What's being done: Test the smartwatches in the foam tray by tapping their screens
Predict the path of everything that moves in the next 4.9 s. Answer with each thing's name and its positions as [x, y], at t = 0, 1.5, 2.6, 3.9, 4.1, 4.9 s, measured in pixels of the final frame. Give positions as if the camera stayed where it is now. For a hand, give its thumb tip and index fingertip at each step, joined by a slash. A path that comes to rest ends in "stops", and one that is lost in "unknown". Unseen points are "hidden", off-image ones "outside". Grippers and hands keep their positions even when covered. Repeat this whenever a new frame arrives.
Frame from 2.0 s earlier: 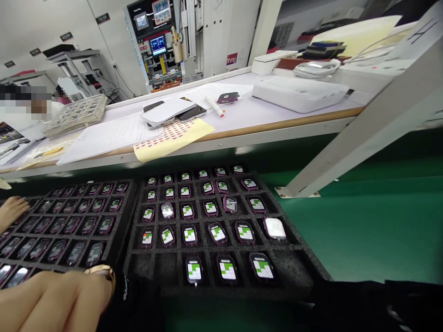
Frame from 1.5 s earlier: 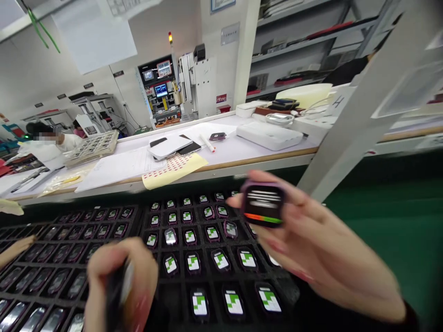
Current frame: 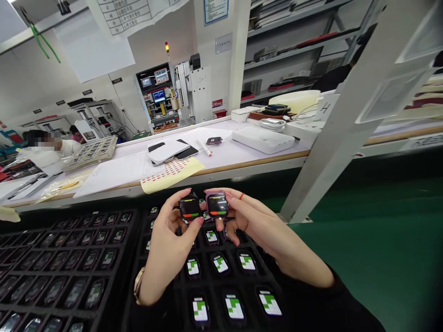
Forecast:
purple smartwatch: [190, 207] [189, 206] [189, 209] [177, 304] [176, 308] [174, 307]
purple smartwatch: [217, 205] [212, 207] [212, 211] [304, 305] hidden hidden
left hand: [202, 216]/[189, 191] [196, 208]/[190, 193] [198, 214]/[190, 196] [173, 318]/[180, 285] [174, 319]/[178, 283] [199, 301]/[207, 295]
right hand: [220, 193]/[204, 193] [209, 205]/[199, 195] [207, 219]/[198, 197] [294, 287]/[290, 294] [278, 284]/[277, 295] [269, 285]/[271, 298]

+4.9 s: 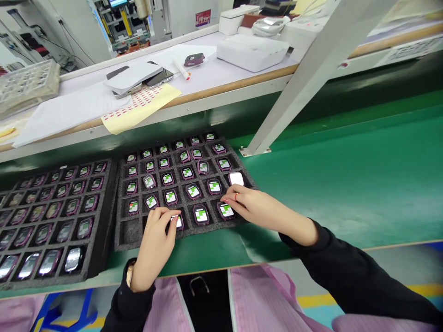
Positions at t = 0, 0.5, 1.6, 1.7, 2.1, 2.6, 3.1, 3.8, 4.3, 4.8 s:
purple smartwatch: [177, 221] [177, 221] [177, 221] [177, 221] [177, 221] [176, 223] [173, 192] [140, 153] [146, 150] [145, 147]
purple smartwatch: [226, 209] [226, 209] [226, 209] [226, 209] [226, 209] [227, 212] [207, 178] [166, 144] [170, 143] [171, 141]
left hand: [173, 218]/[180, 214] [187, 223]/[196, 218] [190, 231]/[198, 226] [190, 231]/[199, 227] [173, 217]/[176, 212] [171, 215]/[179, 218] [169, 182]/[173, 180] [153, 163]/[138, 135] [163, 158]/[146, 133] [155, 151]/[145, 133]
right hand: [226, 198]/[226, 206] [227, 205]/[229, 210] [227, 202]/[229, 207] [227, 202]/[228, 208] [227, 200]/[222, 204] [223, 204]/[222, 209] [203, 163]/[199, 174] [165, 139]/[163, 147] [163, 135]/[165, 150] [164, 135]/[165, 146]

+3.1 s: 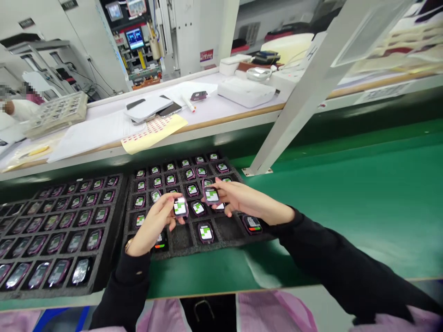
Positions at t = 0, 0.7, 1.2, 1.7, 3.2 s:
purple smartwatch: [180, 207] [153, 170] [158, 167] [158, 165] [165, 167]
purple smartwatch: [212, 195] [177, 165] [181, 164] [181, 163] [187, 162]
left hand: [177, 197]/[180, 195] [165, 180]/[153, 156] [173, 175]/[159, 154] [167, 170]/[159, 154] [164, 165]/[167, 155]
right hand: [207, 181]/[204, 190] [176, 161]/[173, 167] [174, 158]/[175, 169] [176, 158]/[175, 166] [177, 159]/[176, 163]

